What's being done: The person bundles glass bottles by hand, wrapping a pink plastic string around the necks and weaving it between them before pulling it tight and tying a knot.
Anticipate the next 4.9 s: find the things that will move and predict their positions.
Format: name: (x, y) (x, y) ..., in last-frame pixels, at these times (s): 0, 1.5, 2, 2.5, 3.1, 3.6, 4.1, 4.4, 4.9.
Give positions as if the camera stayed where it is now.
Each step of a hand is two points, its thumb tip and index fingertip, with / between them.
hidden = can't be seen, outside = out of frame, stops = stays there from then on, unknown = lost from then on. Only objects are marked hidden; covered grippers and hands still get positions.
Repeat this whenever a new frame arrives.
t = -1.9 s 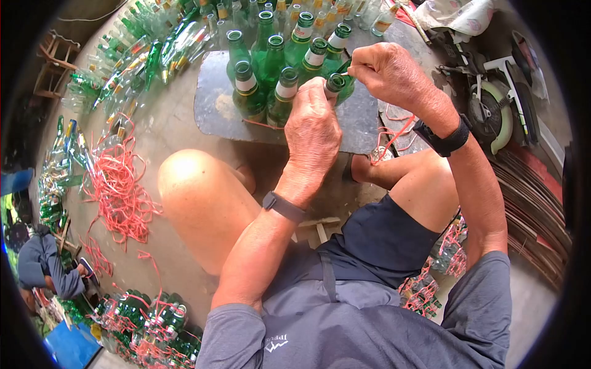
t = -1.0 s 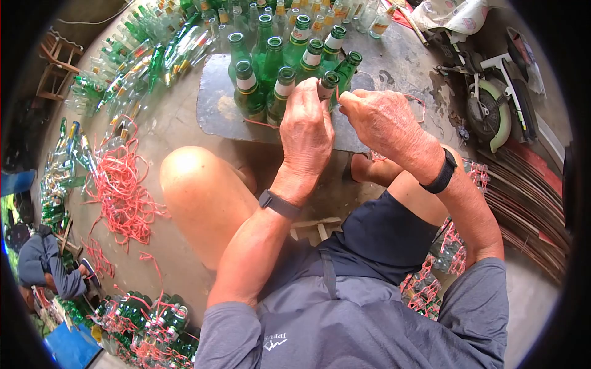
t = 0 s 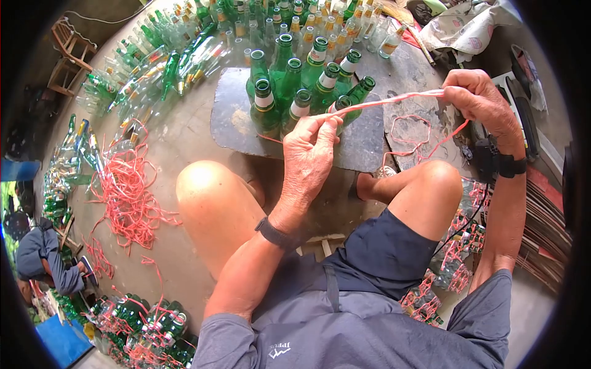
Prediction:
pink plastic string: (383, 101) (259, 90) (256, 94) (258, 96) (259, 93) (259, 94) (257, 89) (255, 87) (284, 109)
left hand: (335, 119)/(342, 117) (280, 113)/(296, 112) (276, 112)/(292, 111) (275, 103)/(293, 103) (273, 101)/(287, 101) (263, 99)/(281, 99) (267, 102)/(279, 98) (266, 102)/(278, 100) (313, 113)/(306, 110)
right hand: (445, 94)/(450, 105) (257, 29)/(262, 30) (257, 42)/(265, 44) (269, 42)/(278, 45) (275, 44)/(283, 46) (279, 45)/(289, 46) (297, 46)/(306, 49) (303, 43)/(318, 51) (333, 43)/(331, 51)

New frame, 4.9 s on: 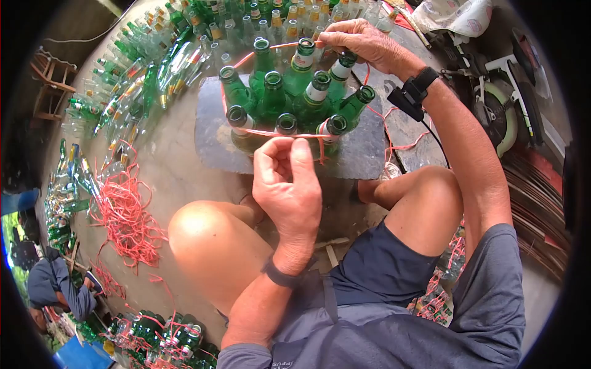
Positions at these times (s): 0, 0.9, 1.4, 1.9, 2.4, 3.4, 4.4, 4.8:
pink plastic string: (268, 134) (327, 52) (330, 55) (330, 54) (332, 56) (300, 131) stops
left hand: (301, 142)/(292, 138) (372, 104)/(361, 89) (368, 106)/(358, 91) (371, 107)/(357, 86) (364, 109)/(357, 87) (335, 142)/(317, 120) (340, 138)/(326, 123) (334, 142)/(324, 122)
right hand: (320, 42)/(318, 51) (351, 58)/(352, 61) (363, 68)/(368, 69) (364, 77)/(368, 78) (364, 113)/(374, 105) (359, 112)/(377, 115) (358, 152)/(361, 146) (343, 162)/(343, 154)

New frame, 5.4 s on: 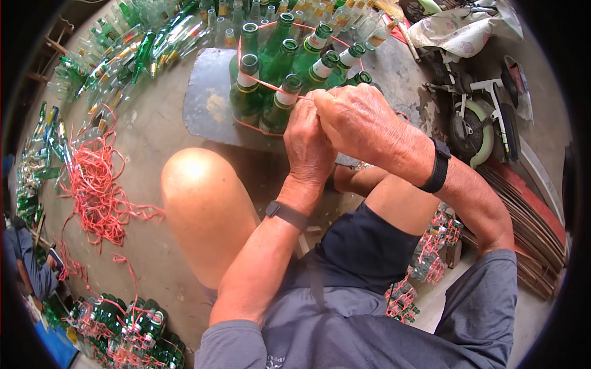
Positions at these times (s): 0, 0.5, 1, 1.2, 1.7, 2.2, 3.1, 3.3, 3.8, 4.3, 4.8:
pink plastic string: (294, 94) (289, 93) (293, 93) (296, 94) (300, 96) (300, 96) (302, 96) (304, 96) (303, 96) (311, 98) (328, 112)
left hand: (332, 116)/(325, 97) (330, 115)/(326, 110) (330, 111)/(325, 109) (334, 111)/(325, 96) (333, 109)/(323, 93) (333, 108)/(324, 87) (337, 109)/(328, 94) (337, 109)/(328, 95) (337, 106)/(323, 90) (326, 115)/(316, 106) (324, 118)/(328, 124)
right hand: (329, 115)/(333, 110) (332, 106)/(341, 102) (323, 101)/(339, 96) (319, 95)/(335, 86) (322, 89)/(329, 84) (328, 83)/(337, 78) (358, 99)/(356, 96) (363, 111)/(359, 107) (348, 132)/(348, 126) (341, 141)/(343, 137) (306, 198)/(309, 193)

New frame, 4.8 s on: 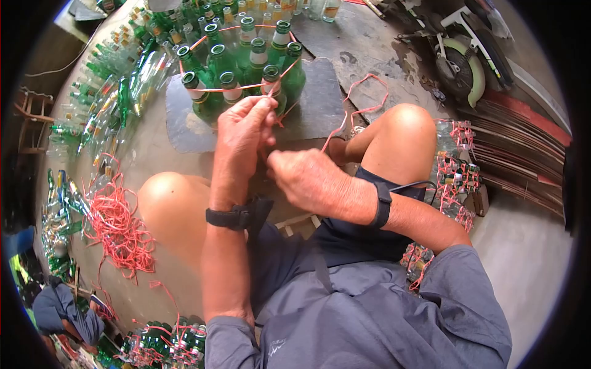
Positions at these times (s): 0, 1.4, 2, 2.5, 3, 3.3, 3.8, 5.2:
pink plastic string: (271, 92) (249, 87) (249, 87) (247, 87) (248, 87) (250, 86) (258, 83) (266, 79)
left hand: (268, 99)/(275, 103) (241, 90)/(240, 102) (240, 91)/(243, 103) (241, 90)/(244, 101) (246, 90)/(249, 104) (252, 88)/(255, 104) (256, 86)/(260, 99) (256, 87)/(262, 95)
right hand: (280, 177)/(281, 171) (259, 80)/(252, 83) (260, 72)/(256, 81) (270, 75)/(265, 73) (269, 59)/(267, 56) (261, 65)/(257, 61) (264, 52)/(268, 46) (258, 36)/(256, 40)

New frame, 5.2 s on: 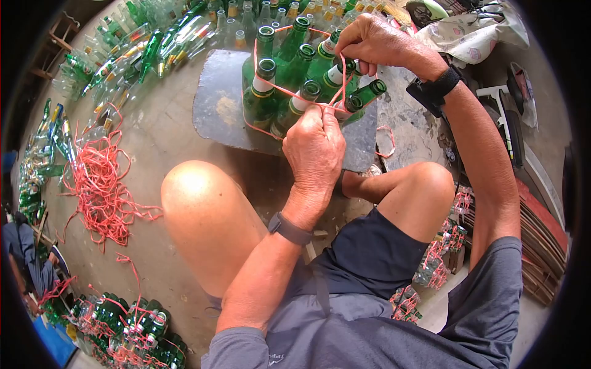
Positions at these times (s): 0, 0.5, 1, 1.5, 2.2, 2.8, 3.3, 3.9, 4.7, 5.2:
pink plastic string: (336, 101) (336, 102) (334, 104) (329, 105) (322, 103) (319, 103) (318, 100) (325, 101) (315, 94) (317, 94)
left hand: (329, 107)/(328, 116) (327, 114)/(326, 124) (322, 117)/(323, 125) (316, 118)/(317, 128) (312, 113)/(312, 120) (312, 110)/(317, 113) (307, 109)/(309, 111) (316, 106)/(312, 110) (309, 65)/(304, 62) (303, 68)/(298, 63)
right hand: (344, 53)/(338, 55) (344, 55)/(341, 59) (349, 58)/(348, 66) (358, 61)/(345, 68) (338, 110)/(346, 54) (336, 106)/(347, 54) (339, 101)/(347, 56) (338, 105)/(347, 57) (343, 101)/(346, 70) (338, 103)/(346, 61)

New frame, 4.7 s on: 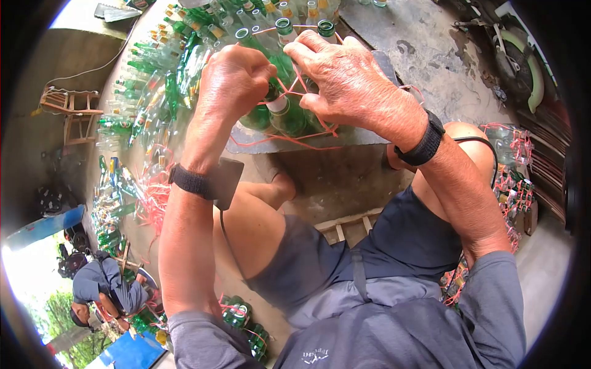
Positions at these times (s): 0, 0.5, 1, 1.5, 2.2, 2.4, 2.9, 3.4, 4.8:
pink plastic string: (289, 91) (289, 92) (290, 93) (291, 93) (290, 94) (293, 92) (263, 105) (261, 102) (263, 94)
left hand: (268, 69)/(265, 67) (261, 77)/(258, 73) (252, 94)/(249, 98) (259, 104)/(259, 101) (260, 120)/(262, 117) (259, 114)/(261, 112) (258, 105)/(266, 111) (259, 104)/(268, 112) (261, 97)/(271, 100)
right hand: (311, 89)/(297, 59) (306, 94)/(292, 50) (309, 92)/(292, 48) (312, 83)/(292, 49) (312, 89)/(289, 47) (296, 74)/(270, 52) (254, 103)/(259, 103) (267, 94)/(271, 93) (251, 63)/(254, 51)

